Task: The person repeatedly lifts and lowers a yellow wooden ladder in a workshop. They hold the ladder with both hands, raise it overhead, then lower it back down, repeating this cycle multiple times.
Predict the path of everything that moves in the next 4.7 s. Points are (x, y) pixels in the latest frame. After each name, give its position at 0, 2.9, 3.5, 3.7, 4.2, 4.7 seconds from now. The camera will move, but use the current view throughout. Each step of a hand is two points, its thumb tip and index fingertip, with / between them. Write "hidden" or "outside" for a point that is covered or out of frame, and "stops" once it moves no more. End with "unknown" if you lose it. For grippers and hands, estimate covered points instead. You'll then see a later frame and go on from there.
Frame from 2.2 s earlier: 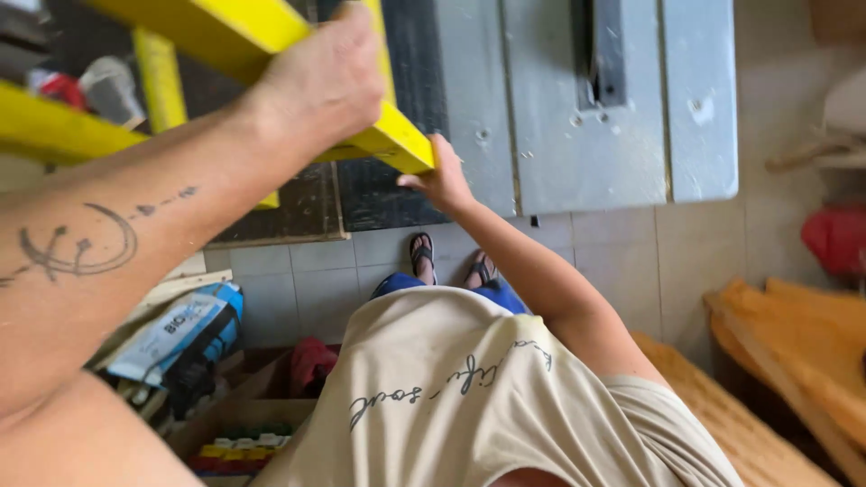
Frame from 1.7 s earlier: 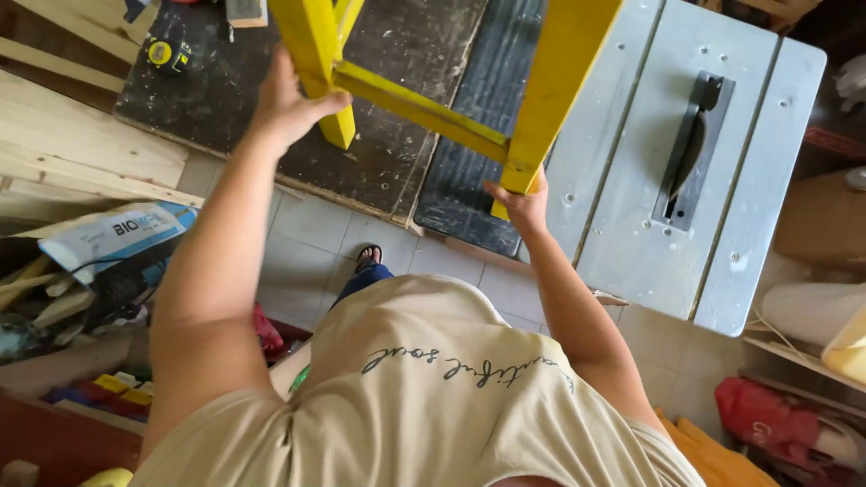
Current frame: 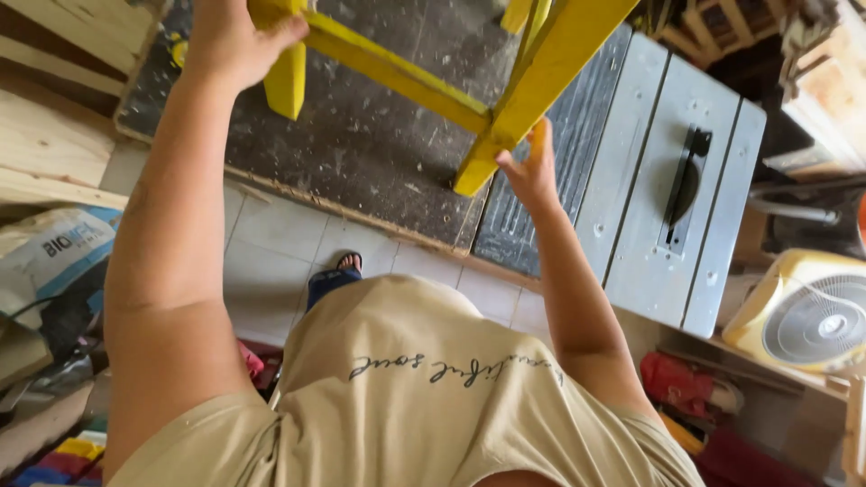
yellow wooden stool: (433, 74) (475, 92) (500, 113) (495, 107) (491, 70) (540, 17)
left hand: (304, 22)/outside (418, 77)/(402, 49) (390, 122)/(409, 74) (390, 125)/(404, 76) (445, 317)/(439, 314) (481, 349)/(477, 348)
right hand: (498, 156)/(514, 113) (575, 68)/(536, 46) (560, 130)/(556, 128) (502, 141)/(506, 139) (468, 82)/(476, 46) outside

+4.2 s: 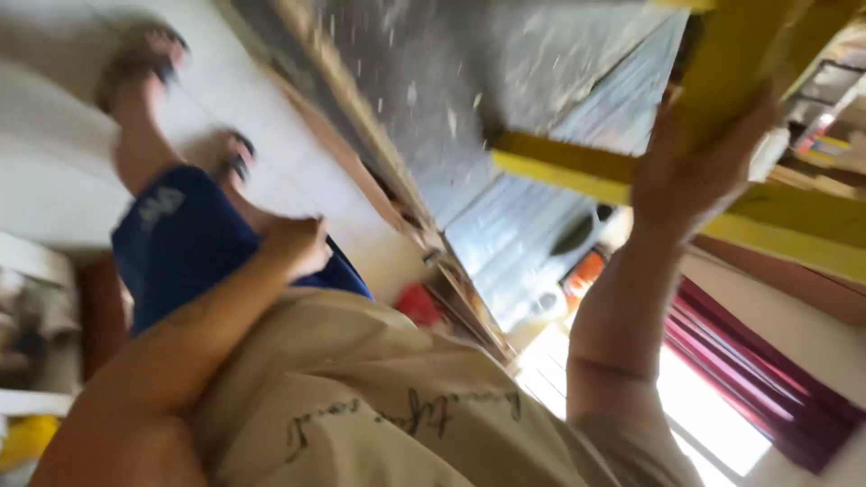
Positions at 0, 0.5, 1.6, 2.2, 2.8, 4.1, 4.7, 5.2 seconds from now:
yellow wooden stool: (731, 122) (769, 87) (807, 57) (846, 11) (863, 11) outside (865, 45) (774, 129)
left hand: (326, 246)/(316, 234) (334, 282)/(324, 275) (357, 292)/(350, 288) (365, 289)/(357, 284) (371, 290)/(363, 283) (367, 286)/(361, 281) (359, 286)/(353, 286) (303, 246)/(299, 227)
right hand: (689, 98)/(765, 84) (814, 59)/outside (856, 49)/outside (861, 42)/outside outside/(796, 58) outside/(835, 50) outside (808, 49)/outside

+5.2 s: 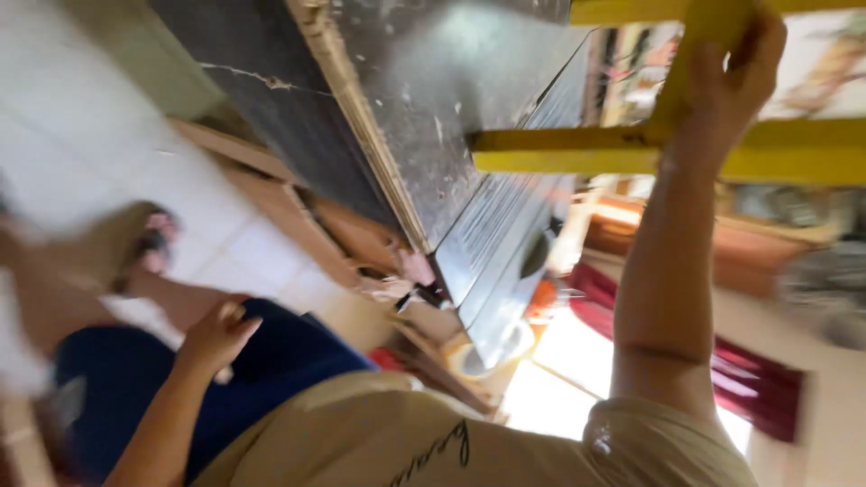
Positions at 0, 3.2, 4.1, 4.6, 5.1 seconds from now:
yellow wooden stool: (704, 115) (732, 261) (682, 281) (641, 265) (715, 371)
left hand: (256, 320)/(247, 300) outside unknown

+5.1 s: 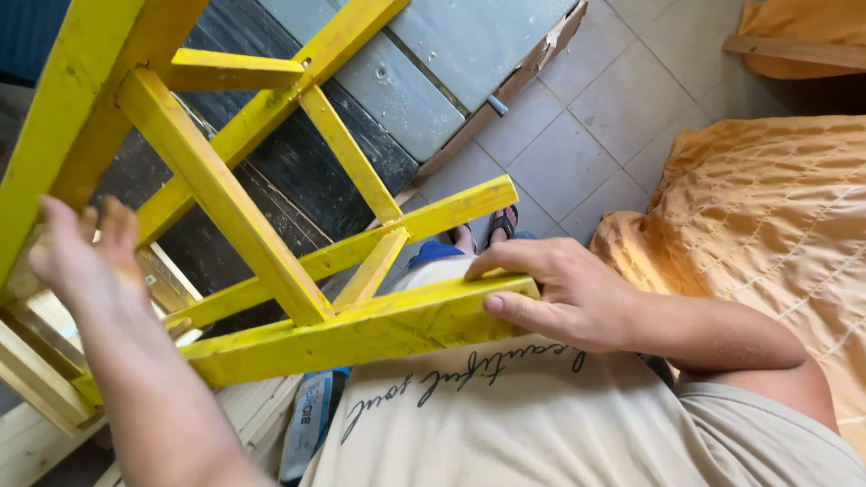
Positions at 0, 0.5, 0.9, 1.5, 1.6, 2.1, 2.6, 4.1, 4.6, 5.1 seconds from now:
yellow wooden stool: (223, 203) (213, 203) (234, 201) (277, 214) (279, 216) (286, 213) (288, 210) (286, 199) (283, 195) (281, 192)
left hand: (56, 210)/(61, 216) (294, 340)/(246, 332) (338, 318)/(289, 329) (378, 317)/(339, 329) (381, 318)/(344, 329) (397, 319)/(359, 328) (394, 314)/(358, 324) (398, 301)/(358, 309) (391, 298)/(354, 307) (395, 297)/(352, 303)
right hand: (490, 301)/(471, 284) (471, 229)/(461, 173) (512, 212)/(502, 184) (539, 201)/(524, 174) (541, 202)/(526, 175) (547, 196)/(533, 172) (547, 192)/(534, 171) (546, 185)/(533, 160) stops

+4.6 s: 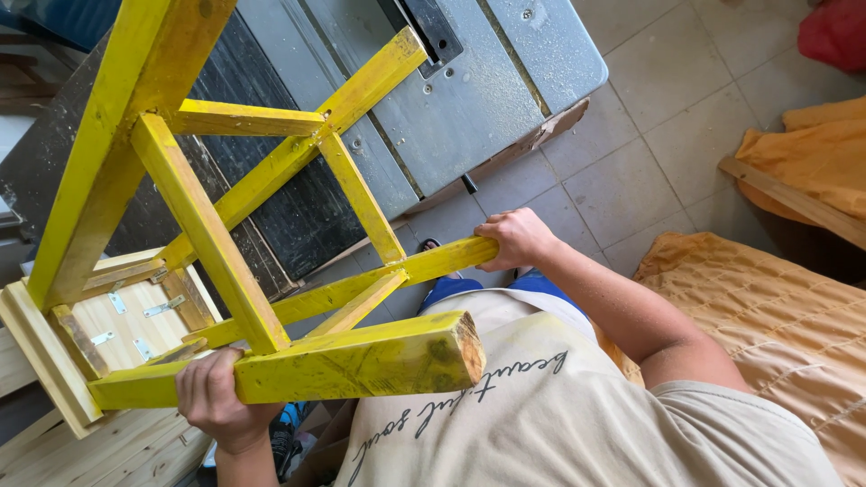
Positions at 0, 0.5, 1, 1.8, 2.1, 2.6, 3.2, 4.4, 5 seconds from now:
yellow wooden stool: (212, 237) (211, 234) (209, 228) (206, 221) (203, 217) (197, 210) (191, 199) (170, 177) (148, 242)
left hand: (272, 353)/(237, 353) (275, 353)/(237, 350) (275, 350)/(235, 346) (275, 342)/(230, 338) (273, 340)/(227, 334) (268, 334)/(222, 329) (269, 335)/(216, 321) (238, 301)/(192, 299) (143, 370)/(181, 314)
right hand: (476, 265)/(471, 239) (474, 264)/(472, 237) (473, 259)/(472, 233) (472, 253)/(469, 225) (470, 250)/(468, 223) (466, 247)/(465, 219) (463, 243)/(462, 215) (448, 231)/(448, 204) (307, 355)/(284, 260)

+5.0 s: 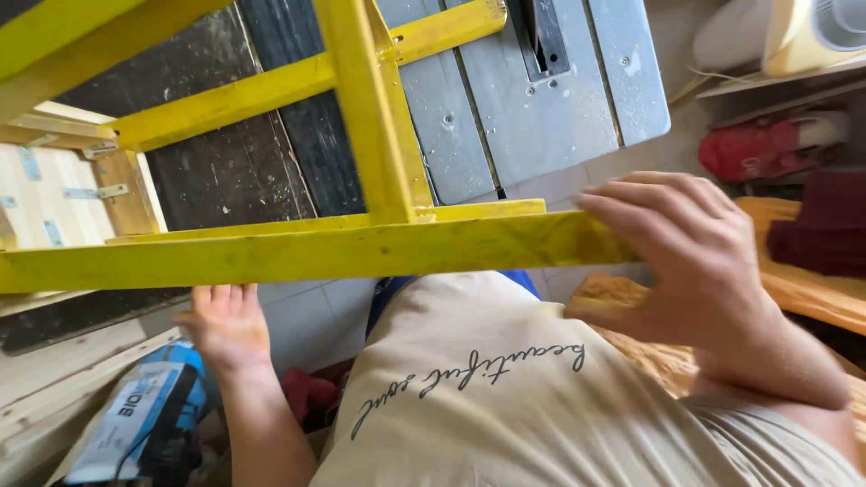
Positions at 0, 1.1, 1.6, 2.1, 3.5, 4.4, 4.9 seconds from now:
yellow wooden stool: (298, 156) (238, 103) (203, 147) (220, 109) (188, 44) (177, 109) (62, 136)
right hand: (559, 298)/(581, 200) (318, 248)/(331, 203) (270, 233)/(273, 181) (203, 218)/(144, 151) (138, 128)/(140, 77) (107, 108)/(73, 46) (418, 235)/(411, 232)

